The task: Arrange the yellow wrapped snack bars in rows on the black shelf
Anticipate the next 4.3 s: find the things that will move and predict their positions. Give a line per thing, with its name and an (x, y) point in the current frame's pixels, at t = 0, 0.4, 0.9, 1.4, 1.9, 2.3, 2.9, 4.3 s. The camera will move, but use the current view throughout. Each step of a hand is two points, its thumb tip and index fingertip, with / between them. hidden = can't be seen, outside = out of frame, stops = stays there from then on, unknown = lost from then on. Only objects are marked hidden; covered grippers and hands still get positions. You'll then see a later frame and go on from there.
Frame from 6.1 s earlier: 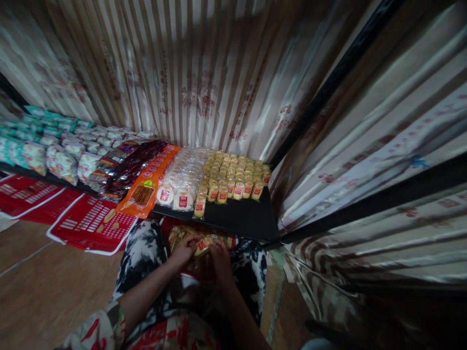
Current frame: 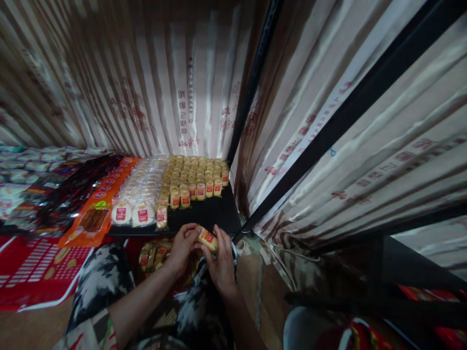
yellow wrapped snack bar: (208, 239) (210, 228) (211, 190) (227, 174) (229, 176) (229, 175) (230, 178) (227, 182)
left hand: (201, 228)/(197, 226) (208, 222)/(203, 216) (208, 185)/(206, 177) (227, 171)/(231, 164) (230, 176)/(231, 174) (230, 175)/(232, 174) (232, 178)/(235, 177) (155, 251)/(160, 245)
right hand: (206, 245)/(215, 226) (216, 234)/(217, 225) (219, 204)/(219, 194) (217, 201)/(216, 190) (215, 202)/(216, 192) (215, 203)/(215, 193) (216, 204)/(215, 194) (165, 273)/(158, 271)

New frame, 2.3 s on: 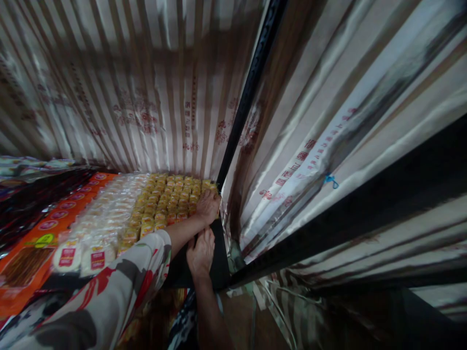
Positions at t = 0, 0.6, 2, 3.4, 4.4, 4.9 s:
yellow wrapped snack bar: hidden hidden hidden (141, 314) (186, 286) (190, 278)
left hand: (217, 203)/(220, 201) (219, 207)/(223, 204) (112, 305)/(122, 293) (127, 315)/(129, 309) (171, 309)/(170, 288) (187, 279)/(196, 261)
right hand: (197, 240)/(198, 225) (198, 241)/(197, 227) outside/(108, 345) (125, 343)/(135, 317) (186, 302)/(192, 285) (184, 289)/(192, 264)

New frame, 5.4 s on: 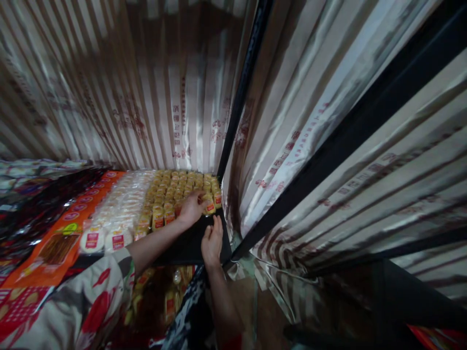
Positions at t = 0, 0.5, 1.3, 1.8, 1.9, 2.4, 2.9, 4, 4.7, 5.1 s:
yellow wrapped snack bar: (209, 205) (221, 201) hidden hidden hidden (216, 202) stops
yellow wrapped snack bar: hidden hidden hidden hidden hidden hidden hidden hidden (150, 292) (177, 260)
left hand: (208, 201)/(207, 194) (223, 201)/(221, 198) (220, 198)/(219, 195) (221, 200)/(223, 200) (221, 202)/(223, 202) (211, 236)/(223, 232) (142, 293)/(152, 287) unknown
right hand: (211, 227)/(214, 216) (216, 223)/(220, 210) (215, 218)/(217, 204) (215, 220)/(214, 206) (214, 220)/(214, 206) (218, 217)/(215, 206) (162, 270)/(159, 263) (143, 289)/(145, 287) (146, 297)/(146, 287) (184, 270)/(186, 253)

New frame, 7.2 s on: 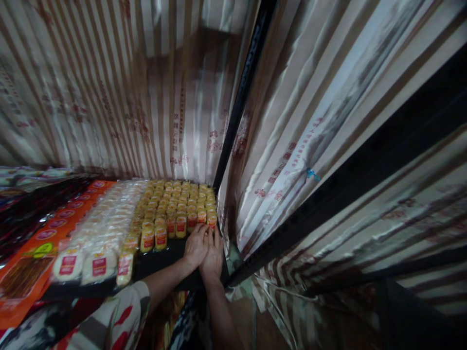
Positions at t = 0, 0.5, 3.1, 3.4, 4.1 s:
yellow wrapped snack bar: hidden hidden hidden (130, 310) (159, 296)
right hand: (206, 244)/(206, 229) (209, 240)/(209, 227) (142, 300)/(140, 307) (138, 308)/(138, 303) (163, 311)/(164, 296)

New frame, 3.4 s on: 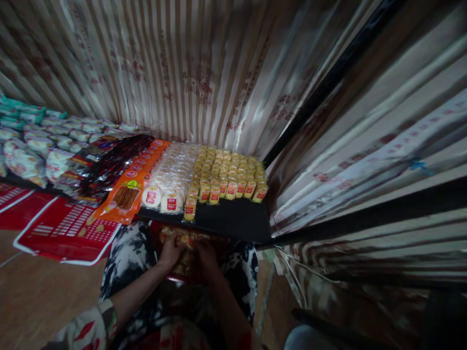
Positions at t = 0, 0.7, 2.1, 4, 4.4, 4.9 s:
yellow wrapped snack bar: (188, 241) (217, 238) (253, 195) stops
left hand: (185, 245)/(184, 237) (214, 236)/(213, 221) (252, 192)/(260, 187) unknown
right hand: (197, 241)/(195, 238) (226, 247)/(223, 238) (256, 210)/(260, 196) (185, 247)/(182, 241) (187, 249)/(183, 248) (190, 243)/(187, 242)

